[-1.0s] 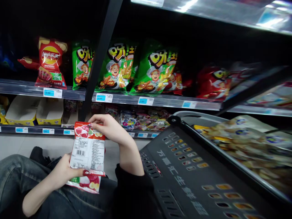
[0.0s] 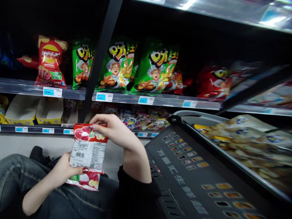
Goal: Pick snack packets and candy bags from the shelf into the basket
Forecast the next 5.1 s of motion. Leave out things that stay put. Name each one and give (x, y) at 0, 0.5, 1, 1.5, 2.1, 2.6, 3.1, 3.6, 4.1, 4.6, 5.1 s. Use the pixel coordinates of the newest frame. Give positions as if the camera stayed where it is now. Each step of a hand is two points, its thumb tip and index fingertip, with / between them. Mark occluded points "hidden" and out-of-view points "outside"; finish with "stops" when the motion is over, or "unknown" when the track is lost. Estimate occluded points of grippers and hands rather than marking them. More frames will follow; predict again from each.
red and white lychee QQ candy bag: (89, 148) (88, 149) (89, 149) (95, 153) (87, 145) (90, 145) (91, 145) (90, 144) (80, 155) (78, 152) (79, 149)
red and white lychee QQ candy bag: (85, 178) (85, 179) (85, 180) (75, 159) (84, 175) (85, 180) (86, 184) (83, 178) hidden hidden hidden
left hand: (88, 170)/(89, 160) (89, 170)/(90, 161) (89, 172)/(92, 159) (86, 166)/(85, 152) (81, 168)/(86, 154) (84, 164)/(87, 158) (85, 165)/(90, 161) (82, 161)/(82, 157) (79, 154)/(78, 147) (76, 143)/(69, 129) (79, 154)/(79, 146)
right hand: (93, 126)/(89, 128) (93, 125)/(89, 128) (93, 126)/(90, 128) (98, 134)/(88, 139) (87, 125)/(90, 129) (89, 126)/(91, 128) (91, 125)/(93, 128) (91, 125)/(91, 128) (77, 137)/(80, 136) (109, 111)/(111, 109) (111, 114)/(111, 111)

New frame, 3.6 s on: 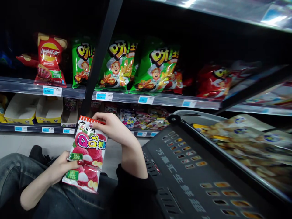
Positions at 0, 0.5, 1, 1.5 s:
red and white lychee QQ candy bag: (89, 143) (79, 155) (78, 152) (79, 148)
left hand: (82, 160)/(82, 156) (79, 153)/(78, 146) (76, 142)/(68, 128) (79, 153)/(79, 146)
right hand: (91, 124)/(91, 127) (77, 136)/(80, 135) (109, 111)/(111, 108) (111, 114)/(111, 110)

